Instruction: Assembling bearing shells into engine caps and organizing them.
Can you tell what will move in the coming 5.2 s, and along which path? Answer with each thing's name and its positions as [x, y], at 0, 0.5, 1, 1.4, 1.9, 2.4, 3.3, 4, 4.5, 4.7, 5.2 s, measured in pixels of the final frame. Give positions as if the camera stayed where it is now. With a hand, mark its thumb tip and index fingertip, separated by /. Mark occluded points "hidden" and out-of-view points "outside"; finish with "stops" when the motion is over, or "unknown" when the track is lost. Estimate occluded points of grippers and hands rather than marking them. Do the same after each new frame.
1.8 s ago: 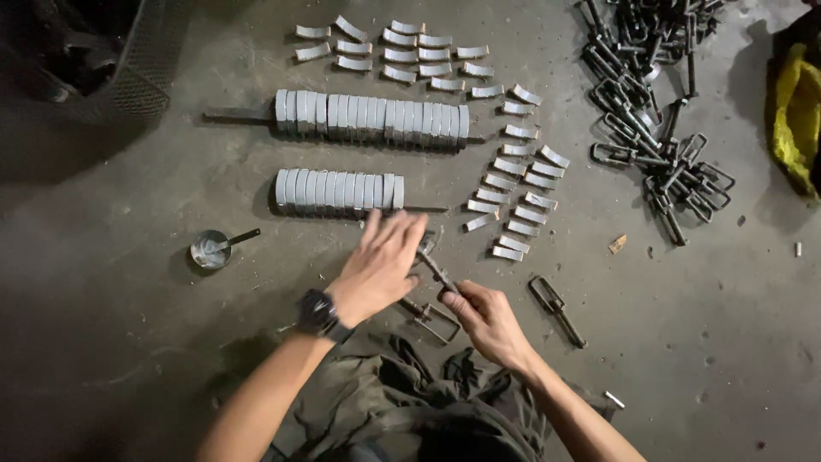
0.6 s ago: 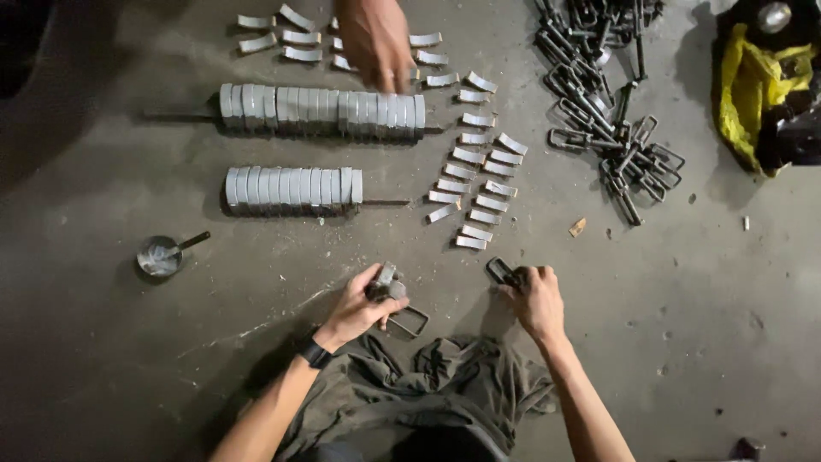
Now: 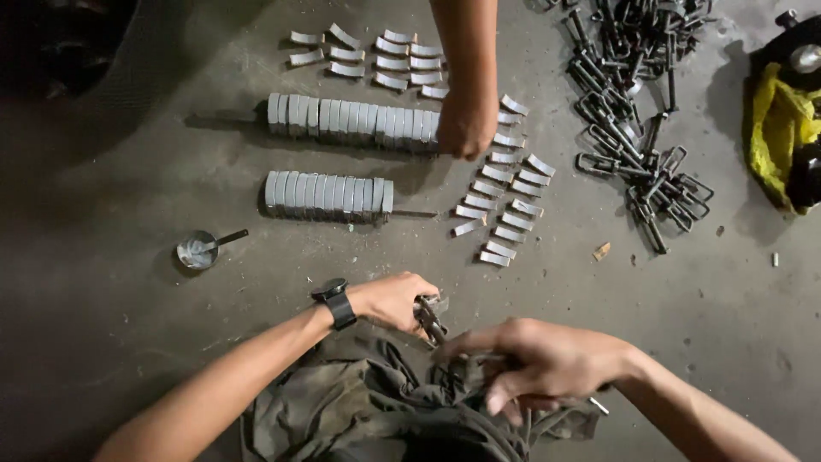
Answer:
curved engine cap with screw clamp attached: [430, 317] [428, 313] [419, 258] [413, 231] [420, 268] [419, 263] [445, 280] [436, 241] [434, 258] [398, 264] [360, 258]
loose U-frame screw clamp: [464, 370] [422, 354] [430, 278] [470, 244] [499, 291] [472, 312] [487, 300] [544, 324] [544, 324] [544, 324] [555, 317]
left hand: [425, 337]/[424, 311] [426, 326]/[437, 301] [430, 262]/[426, 252] [419, 255]/[411, 221] [403, 293]/[414, 230] [402, 275]/[372, 208] [426, 301]/[427, 284] [440, 276]/[439, 262] [446, 266]/[436, 239] [406, 280]/[394, 267] [373, 265]/[363, 242]
right hand: [487, 387]/[442, 346] [448, 416]/[435, 384] [426, 299]/[427, 297] [478, 246]/[470, 251] [469, 309]/[475, 274] [452, 320]/[444, 322] [483, 312]/[481, 297] [443, 304]/[437, 303] [494, 292]/[472, 312] [548, 302]/[558, 291] [542, 305]/[539, 300]

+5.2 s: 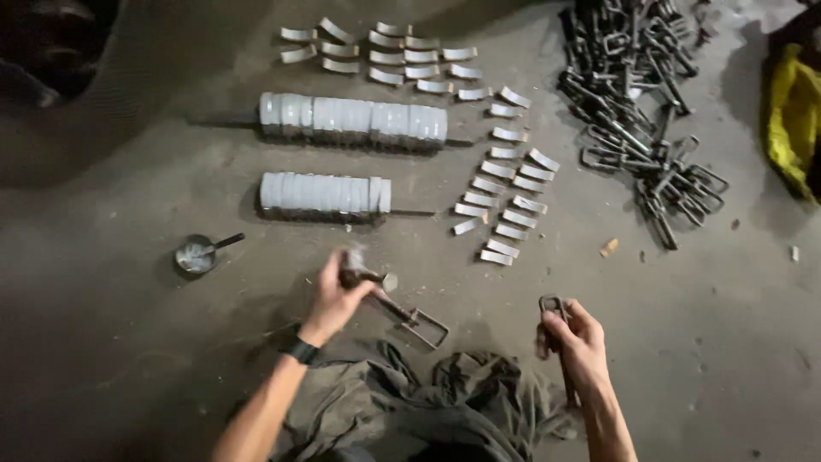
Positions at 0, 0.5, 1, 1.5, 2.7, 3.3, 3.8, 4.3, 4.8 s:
curved engine cap with screw clamp attached: [358, 272] [401, 281] [416, 284] [426, 309] [452, 282] [435, 259] [443, 264] [442, 252] [434, 253]
loose U-frame screw clamp: [557, 330] [434, 325] [432, 328] [464, 369] hidden hidden [538, 348] stops
left hand: [371, 279]/[361, 256] [416, 304]/[414, 284] [422, 300]/[427, 272] [431, 332]/[432, 301] [476, 306]/[462, 288] [449, 277]/[447, 254] [432, 269]/[449, 258] [415, 261]/[427, 241] [405, 254]/[421, 241]
right hand: [545, 316]/[542, 310] [418, 321]/[410, 296] [417, 326]/[417, 329] [447, 389]/[453, 377] [478, 312]/[492, 258] [431, 270]/[427, 249] [454, 261]/[450, 232] [448, 281]/[456, 253] [443, 284]/[448, 260]

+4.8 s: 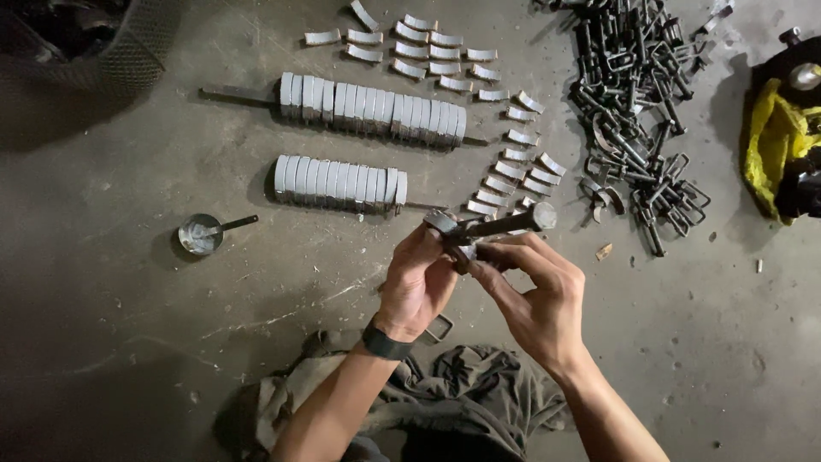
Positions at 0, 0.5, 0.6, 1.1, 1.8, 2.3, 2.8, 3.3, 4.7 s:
curved engine cap with screw clamp attached: [464, 235] [464, 239] [465, 238] [463, 243] [467, 264] [467, 255] [471, 261] [398, 261] [442, 336]
loose U-frame screw clamp: [554, 333] [554, 333] [554, 333] [554, 333] [554, 333] [554, 333] [554, 333] [548, 325] [468, 390]
left hand: [432, 234]/[447, 222] [434, 237]/[450, 216] [431, 233]/[449, 219] [432, 232]/[449, 219] [465, 265]/[464, 248] [450, 269]/[460, 215] [458, 271]/[473, 227] [420, 273]/[412, 251] [432, 351]/[439, 335]
right hand: [475, 266]/[481, 242] [497, 247]/[510, 222] [496, 244]/[504, 208] [495, 254]/[518, 234] [516, 296]/[537, 304] [503, 292]/[509, 306] [505, 297]/[503, 317] [552, 323]/[567, 307] [469, 428]/[458, 405]

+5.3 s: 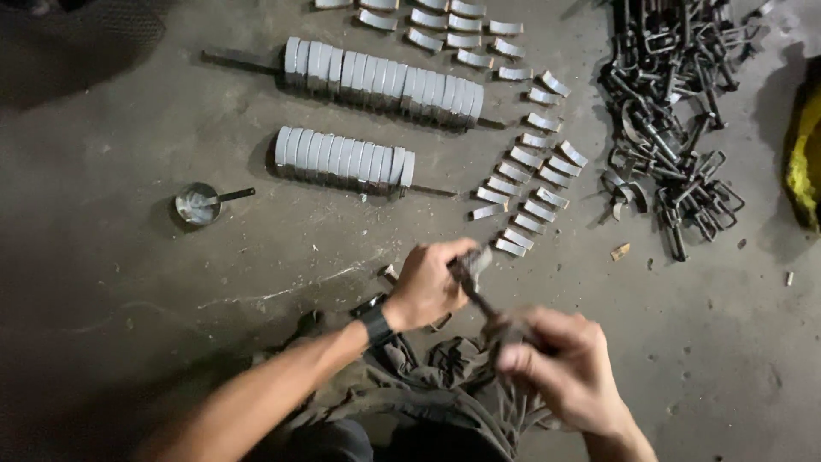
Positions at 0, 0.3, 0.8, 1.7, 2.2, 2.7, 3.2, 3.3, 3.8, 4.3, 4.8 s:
curved engine cap with screw clamp attached: [471, 273] [450, 214] [444, 255] [460, 241] [451, 266] [422, 258] [379, 258] [357, 260] [236, 285] [247, 268] [205, 256]
loose U-frame screw clamp: [511, 343] [482, 261] [595, 305] [466, 297] [548, 297] [538, 308] stops
thin black-handled spatula: [230, 196] [230, 196] [230, 196] [230, 196] [230, 196] [230, 196] [230, 196] [230, 196] [220, 206] [237, 202] [179, 196]
left hand: [475, 275]/[478, 268] [463, 217]/[461, 204] [434, 271]/[443, 203] [451, 285]/[464, 276] [430, 281]/[430, 270] [386, 268]/[394, 251] [352, 270]/[352, 257] [332, 274]/[333, 261] [214, 309]/[213, 293] [227, 287]/[225, 269] [189, 280]/[184, 264]
right hand: [501, 352]/[493, 332] [483, 230]/[474, 236] [562, 310]/[555, 288] [488, 311]/[459, 326] [537, 294]/[538, 281] [475, 316]/[486, 287] [449, 287]/[456, 256] [438, 247]/[440, 222] [243, 216]/[232, 201] [249, 202]/[249, 198] [213, 199]/[198, 189]

